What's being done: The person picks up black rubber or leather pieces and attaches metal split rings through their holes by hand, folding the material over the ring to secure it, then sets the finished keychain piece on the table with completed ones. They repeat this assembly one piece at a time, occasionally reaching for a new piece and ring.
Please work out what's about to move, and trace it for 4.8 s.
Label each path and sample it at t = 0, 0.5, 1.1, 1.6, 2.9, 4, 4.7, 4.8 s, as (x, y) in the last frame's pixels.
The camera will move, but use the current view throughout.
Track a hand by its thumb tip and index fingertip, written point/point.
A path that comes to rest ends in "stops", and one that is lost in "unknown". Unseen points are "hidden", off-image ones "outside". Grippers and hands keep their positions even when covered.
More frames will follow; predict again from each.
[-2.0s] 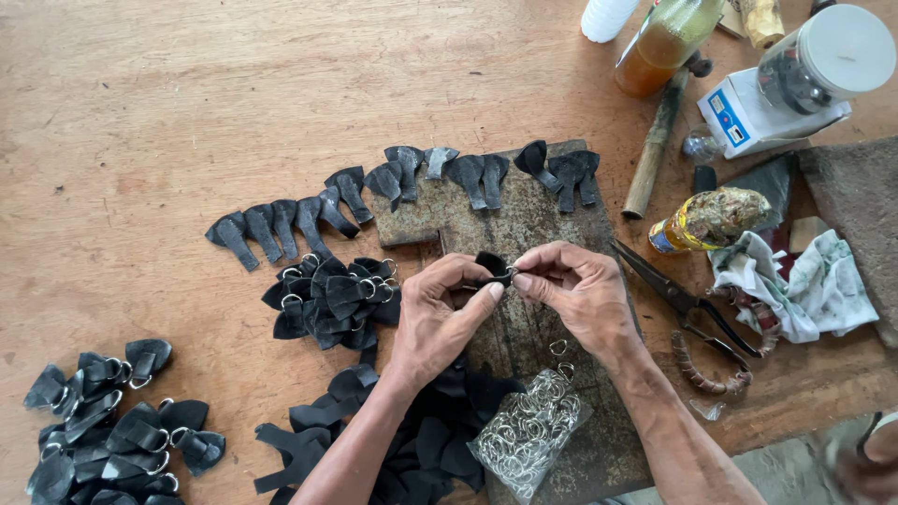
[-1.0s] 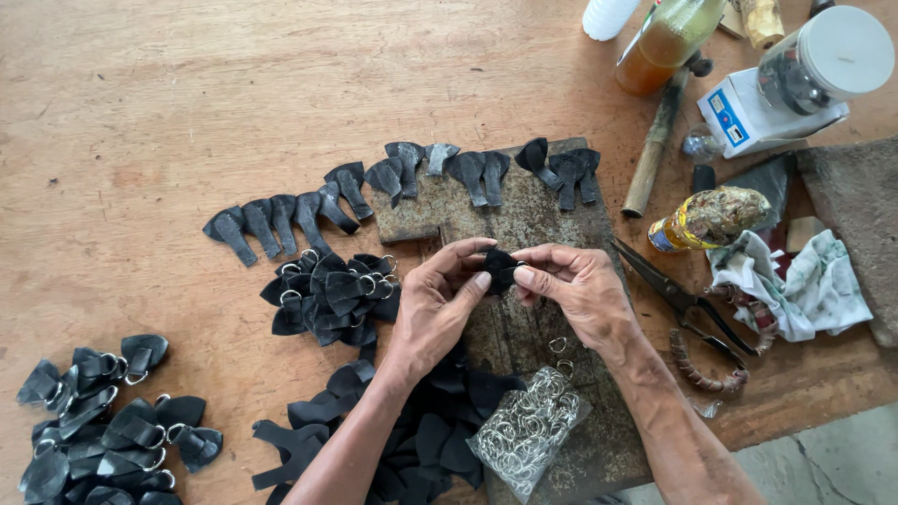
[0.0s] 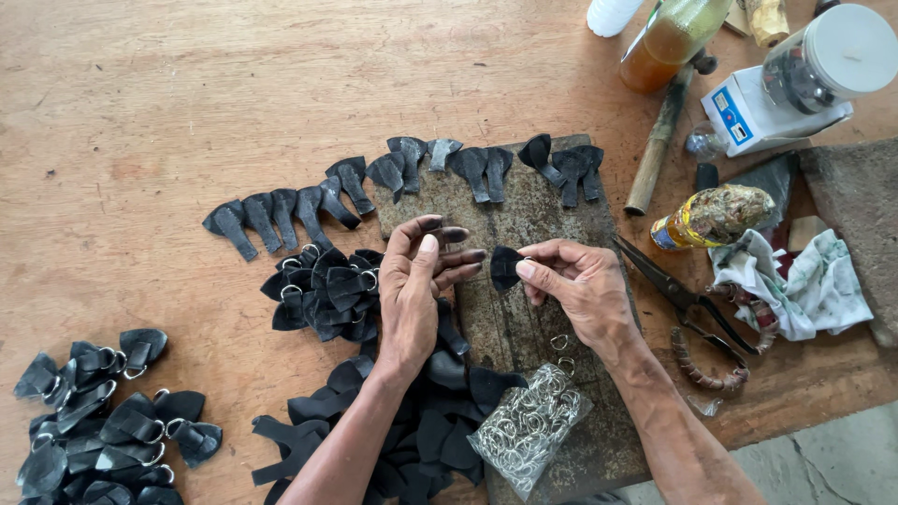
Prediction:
black leather tab with metal ring: (505, 267) (505, 269) (503, 270) (511, 264) (500, 273) (507, 255) (530, 275) (519, 269)
left hand: (426, 237)/(440, 223) (438, 240)/(453, 225) (486, 263)/(495, 253) (509, 275)/(507, 262) (493, 272)/(490, 271) (504, 264)/(501, 241) (501, 292)/(507, 274) (488, 267)/(504, 258)

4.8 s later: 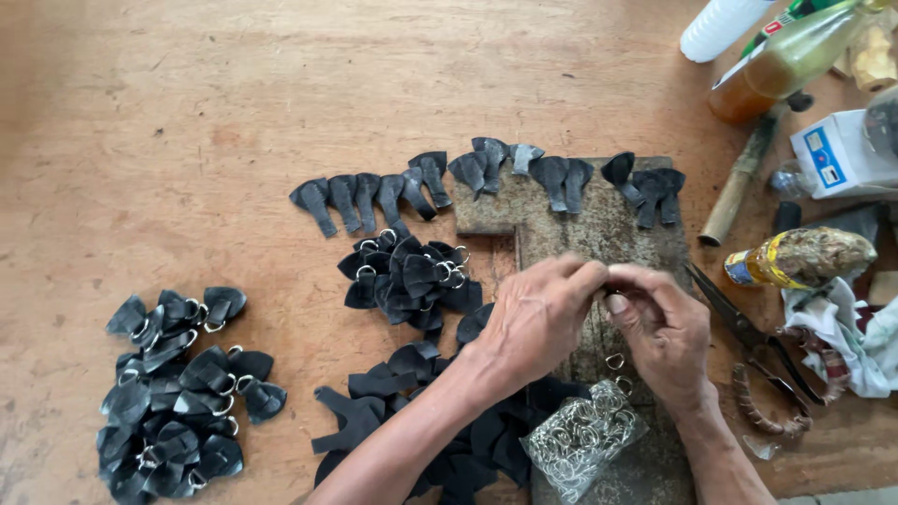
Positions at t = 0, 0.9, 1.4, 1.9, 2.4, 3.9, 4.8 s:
flat black leather piece: hidden hidden (554, 385) (547, 369) (548, 347) (542, 334) hidden
left hand: (579, 282)/(599, 276) (444, 289)/(455, 246) (486, 492)/(462, 402) outside/(478, 400) (511, 342)/(484, 332) (487, 373)/(509, 319) (458, 380)/(463, 328)
right hand: (611, 300)/(617, 271) (495, 354)/(465, 324) (559, 348)/(537, 317) (566, 376)/(546, 324) (564, 346)/(540, 322) (557, 339)/(552, 304) (519, 435)/(509, 401)

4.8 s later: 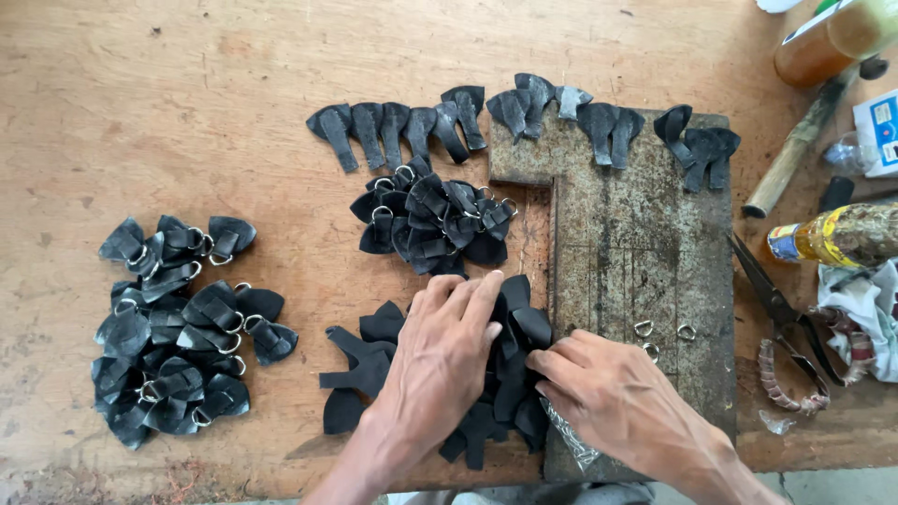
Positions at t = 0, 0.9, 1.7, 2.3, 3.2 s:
left hand: (490, 330)/(501, 276) (450, 393)/(439, 376) (515, 443)/(497, 398) (507, 282)/(490, 243) (391, 140)/(379, 62)
right hand: (545, 393)/(538, 358) (494, 334)/(497, 307) (485, 304)/(480, 293) (560, 318)/(556, 298) (459, 81)/(449, 58)

